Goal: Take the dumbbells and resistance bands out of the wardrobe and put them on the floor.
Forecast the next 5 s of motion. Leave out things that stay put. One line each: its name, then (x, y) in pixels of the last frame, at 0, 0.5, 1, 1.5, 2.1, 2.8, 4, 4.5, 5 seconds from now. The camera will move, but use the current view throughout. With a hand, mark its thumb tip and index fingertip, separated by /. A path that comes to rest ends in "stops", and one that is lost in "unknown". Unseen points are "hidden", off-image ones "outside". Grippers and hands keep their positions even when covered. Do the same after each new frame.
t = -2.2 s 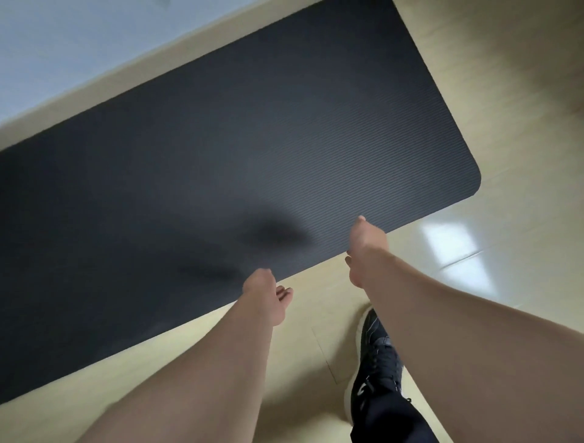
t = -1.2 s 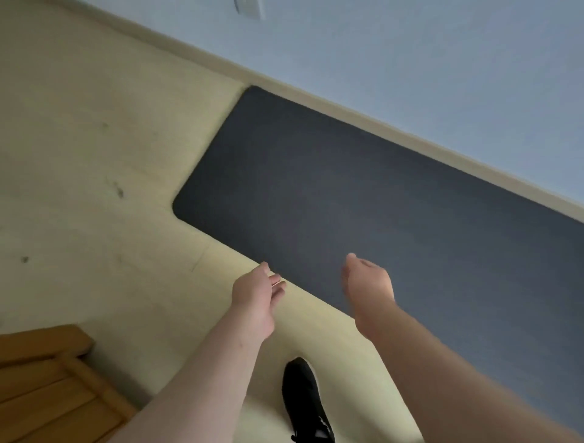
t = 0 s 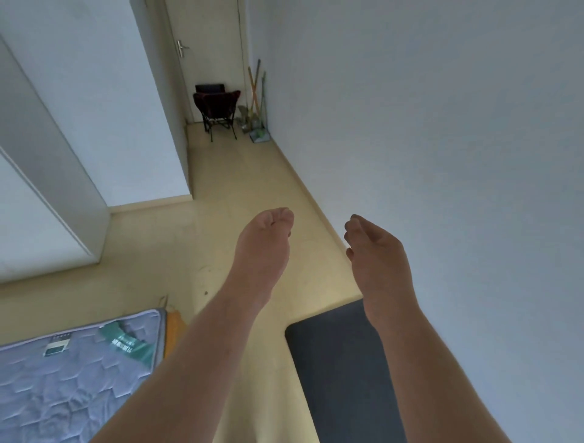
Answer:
white wardrobe door (right-hinged): (32, 233) (32, 233) (32, 233) (32, 233) (32, 233) (32, 233) outside outside outside
left hand: (287, 211)/(293, 208) (191, 119)/(200, 119) (166, 69)/(174, 69) (92, 52)/(95, 52) outside outside outside outside outside
right hand: (353, 223)/(342, 239) (241, 115)/(242, 110) (208, 63)/(213, 64) (128, 44)/(127, 46) (6, 31)/(3, 30) outside outside outside outside

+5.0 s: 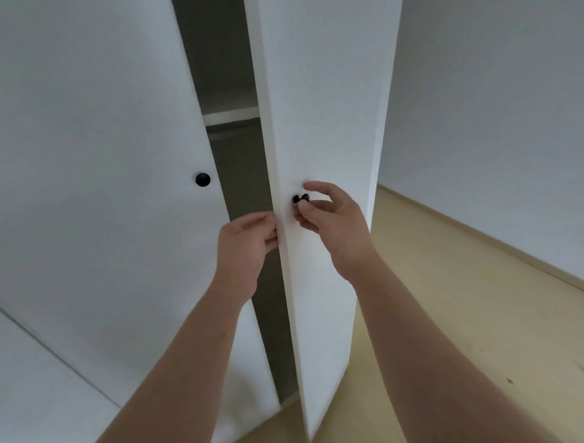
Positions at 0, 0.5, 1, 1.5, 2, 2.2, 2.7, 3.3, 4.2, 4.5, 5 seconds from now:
white wardrobe door (right-hinged): (324, 169) (367, 190) (427, 185) (440, 180) (442, 184) stops
white wardrobe door (left-hinged): (109, 210) (109, 210) (109, 210) (109, 210) (109, 210) (109, 210) (109, 210) (105, 196) (135, 247) (104, 281) outside
left hand: (273, 220)/(280, 215) (371, 241)/(367, 232) (500, 225)/(508, 223) (534, 218)/(536, 213) (510, 215)/(512, 208) (412, 218)/(425, 219) (231, 221)/(239, 217) (182, 212)/(183, 200) (180, 231)/(179, 241) (114, 302)/(123, 307) outside
right hand: (301, 201)/(301, 188) (386, 237)/(379, 231) (521, 238)/(500, 232) (563, 223)/(551, 211) outside/(564, 220) (504, 222)/(510, 205) (293, 223)/(290, 219) (219, 199)/(216, 209) (224, 261)/(212, 262) (200, 308)/(178, 313) outside

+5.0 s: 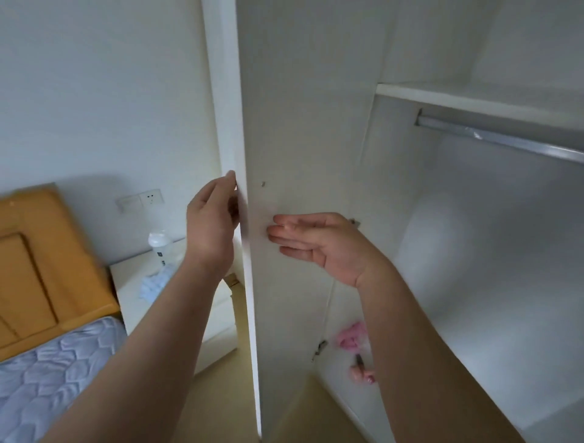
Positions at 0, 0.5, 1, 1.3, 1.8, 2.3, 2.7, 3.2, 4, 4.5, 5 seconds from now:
white wardrobe door (left-hinged): (301, 187) (277, 180) (335, 352) stops
peach dumbbell: (363, 375) (363, 375) (363, 375) (363, 375) (363, 375) (363, 375) (363, 375) (366, 378) (381, 380) (386, 374) (385, 369)
pink cord with pink and grey handles: (360, 359) (360, 359) (360, 359) (360, 359) (360, 359) (360, 359) (360, 359) (366, 344) (366, 345) (383, 340) (384, 352)
left hand: (235, 178)/(233, 201) (202, 169)/(196, 171) (274, 218)/(276, 213) (339, 279)/(340, 278) (356, 332)/(358, 332) (361, 345)/(361, 346) (364, 345)/(363, 345) (365, 345)/(359, 340) (364, 345)/(361, 345) (381, 333)/(381, 338) (385, 351)/(381, 348)
right hand: (285, 227)/(276, 221) (245, 207)/(243, 200) (297, 233)/(292, 230) (366, 306)/(364, 302) (381, 366)/(382, 360) (378, 375)/(375, 377) (372, 370)/(372, 373) (366, 363)/(374, 375) (379, 359)/(378, 363) (386, 351)/(382, 354) (387, 351)/(387, 353)

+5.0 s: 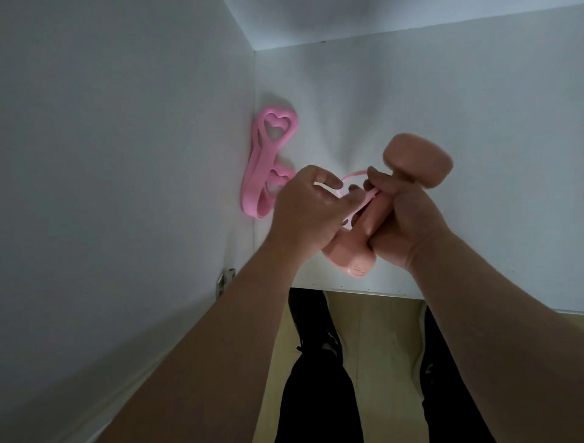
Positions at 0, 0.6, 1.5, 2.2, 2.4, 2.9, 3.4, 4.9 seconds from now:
peach dumbbell: (381, 206) (371, 218) (400, 224) outside hidden hidden hidden hidden
pink resistance band with heart-shaped handles: (265, 163) (268, 157) (304, 185) outside hidden hidden hidden hidden
pink cord with pink and grey handles: (358, 190) (345, 209) (366, 218) outside hidden hidden hidden hidden
left hand: (358, 190)/(340, 188) (265, 185)/(261, 175) (327, 183)/(293, 153) outside unknown
right hand: (360, 174)/(364, 183) (344, 193)/(347, 194) (367, 194)/(366, 192) outside unknown

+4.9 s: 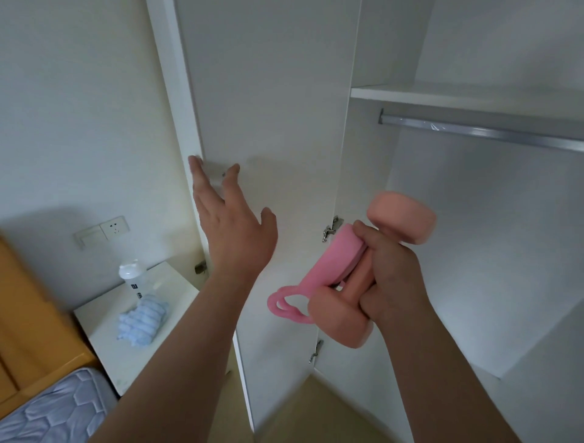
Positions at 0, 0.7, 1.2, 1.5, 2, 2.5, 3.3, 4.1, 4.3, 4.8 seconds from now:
white wardrobe door (left-hinged): (269, 174) (337, 196) (386, 188) (397, 185) (406, 161) (421, 151) (484, 235) stops
peach dumbbell: (367, 269) (471, 316) outside outside outside (549, 300) outside outside outside outside
pink resistance band with heart-shaped handles: (328, 269) (425, 308) (553, 339) (581, 343) (542, 302) (511, 279) outside outside outside (554, 400)
left hand: (263, 211)/(236, 172) (377, 232)/(366, 206) (506, 251)/(536, 202) (511, 246)/(539, 195) (509, 228)/(543, 180) (499, 226)/(537, 179) unknown
right hand: (349, 224)/(350, 231) (455, 263)/(452, 271) outside/(579, 301) outside outside/(578, 277) (548, 254)/(552, 267) outside outside outside outside

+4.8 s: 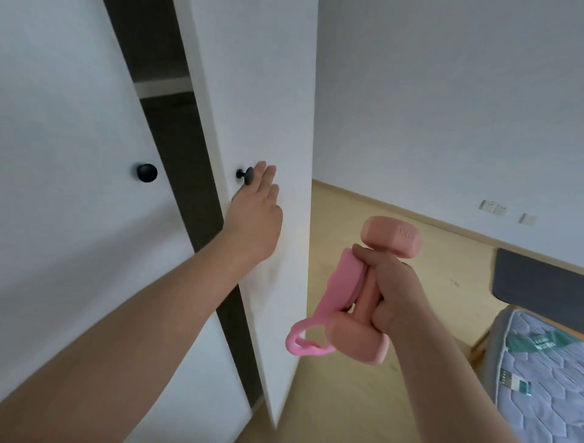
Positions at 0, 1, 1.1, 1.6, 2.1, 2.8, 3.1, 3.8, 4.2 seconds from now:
white wardrobe door (right-hinged): (263, 164) (240, 173) (240, 173) (238, 175) (238, 175) hidden hidden hidden hidden
peach dumbbell: (371, 290) (334, 283) (337, 284) (389, 291) (457, 256) (496, 211) (527, 201) outside outside
pink resistance band with heart-shaped handles: (338, 294) (304, 280) (306, 282) (363, 281) (437, 244) (480, 200) (507, 189) outside outside
pink cord with pink and grey handles: hidden hidden hidden hidden (444, 257) (486, 205) (513, 193) outside outside
left hand: (268, 220)/(270, 200) (222, 200)/(243, 190) (223, 200)/(245, 190) (363, 255)/(356, 261) (450, 246)/(440, 242) (491, 199)/(487, 202) (523, 188)/(522, 189) outside outside
right hand: (347, 249)/(348, 257) (315, 243)/(319, 251) (317, 245)/(320, 253) (377, 248)/(377, 259) (449, 228)/(448, 234) (492, 191)/(491, 198) (529, 186)/(527, 191) outside outside

